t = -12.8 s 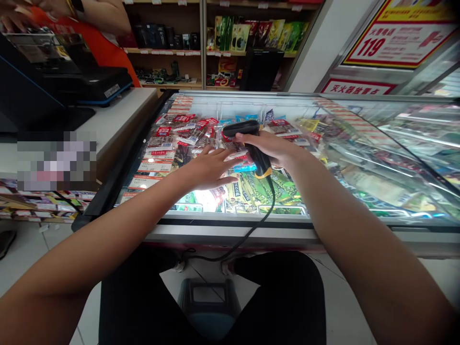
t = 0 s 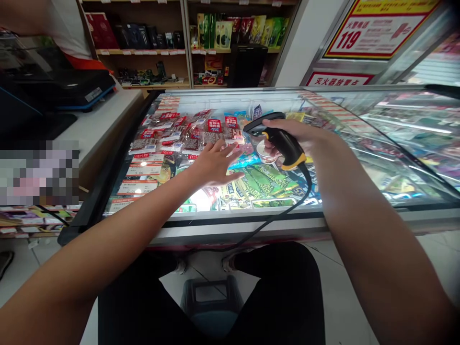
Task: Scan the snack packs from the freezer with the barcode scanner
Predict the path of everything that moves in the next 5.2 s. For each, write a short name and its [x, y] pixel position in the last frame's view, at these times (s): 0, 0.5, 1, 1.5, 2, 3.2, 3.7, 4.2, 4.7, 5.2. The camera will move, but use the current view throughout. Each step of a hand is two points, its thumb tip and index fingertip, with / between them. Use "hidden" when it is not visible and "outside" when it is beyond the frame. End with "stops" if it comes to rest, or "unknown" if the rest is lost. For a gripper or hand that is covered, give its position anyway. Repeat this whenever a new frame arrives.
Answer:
black and yellow barcode scanner: [280, 141] [281, 141] [235, 135] [236, 146] [236, 146] [224, 132] [199, 141] stops
clear snack pack with red label: [232, 130] [232, 130] [211, 132] [205, 134] [205, 134] hidden [231, 132] stops
clear snack pack with red label: [212, 134] [204, 136] [195, 138] [186, 141] stops
right hand: [260, 122]/[261, 139] [260, 122]/[262, 141] [227, 147]/[245, 118] [220, 96]/[248, 32] [249, 75]/[233, 116] [216, 117]/[225, 138] [234, 132]/[241, 119] [231, 134]/[238, 125] stops

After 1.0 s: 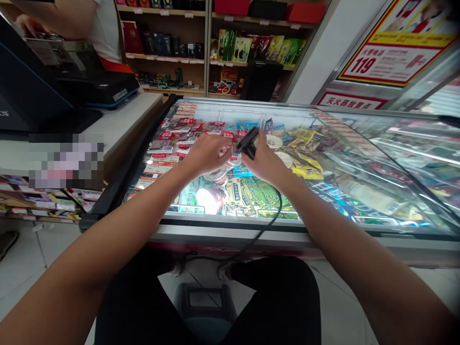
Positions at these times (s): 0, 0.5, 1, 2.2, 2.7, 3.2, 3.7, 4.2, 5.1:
black and yellow barcode scanner: [249, 147] [252, 157] [252, 157] [242, 143] [219, 149] [221, 152] [219, 151] [220, 151] [224, 154]
clear snack pack with red label: [228, 141] [223, 143] [223, 143] hidden [243, 142] [243, 143] stops
left hand: [230, 149]/[232, 152] [217, 116]/[193, 72] [202, 105]/[209, 120] [240, 140]/[239, 156] [230, 140]/[226, 144] [232, 143]/[228, 146] [231, 143]/[227, 145] [231, 144]/[228, 147] [235, 148]/[235, 150]
right hand: [240, 157]/[259, 131] [243, 112]/[275, 60] [273, 98]/[253, 130] [235, 129]/[240, 148] [247, 143]/[254, 131] [243, 144]/[250, 136] [245, 144]/[249, 137] [244, 147]/[251, 136] [247, 146]/[250, 140]

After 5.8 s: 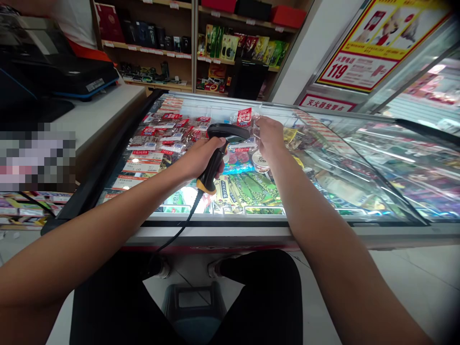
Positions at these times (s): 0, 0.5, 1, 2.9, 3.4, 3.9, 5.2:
black and yellow barcode scanner: [217, 155] [204, 140] [205, 147] [212, 151] [209, 147] stops
clear snack pack with red label: [244, 126] [262, 137] [262, 137] [262, 137] hidden hidden hidden
clear snack pack with red label: hidden [218, 142] [220, 147] [283, 138] hidden hidden hidden
left hand: [226, 139]/[224, 154] [213, 120]/[213, 136] [210, 131]/[210, 141] [222, 134]/[223, 148] [218, 131]/[219, 144] [217, 135]/[212, 147] [214, 127]/[216, 141]
right hand: [256, 122]/[253, 120] [275, 126]/[285, 112] [226, 137]/[230, 136] [268, 133]/[281, 125] [249, 144]/[255, 133] [241, 129]/[236, 130] [242, 132]/[239, 132]

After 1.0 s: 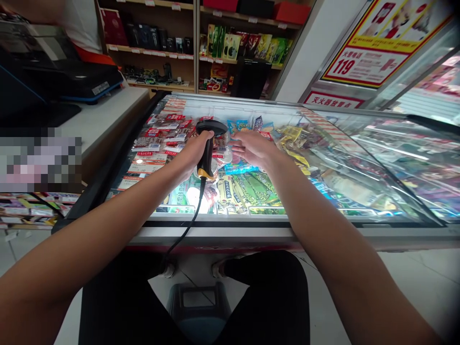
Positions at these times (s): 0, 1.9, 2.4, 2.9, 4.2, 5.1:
clear snack pack with red label: [223, 147] [287, 137] hidden hidden hidden hidden
clear snack pack with red label: hidden hidden hidden hidden [234, 135] [262, 132]
left hand: [213, 131]/[213, 141] [225, 133]/[227, 148] [221, 131]/[222, 144] [220, 134]/[215, 147] [217, 127]/[219, 140] [213, 127]/[209, 137]
right hand: [229, 137]/[233, 136] [272, 132]/[285, 123] [252, 143]/[259, 132] [244, 129]/[239, 129] [245, 131]/[242, 131] [271, 125]/[266, 120]

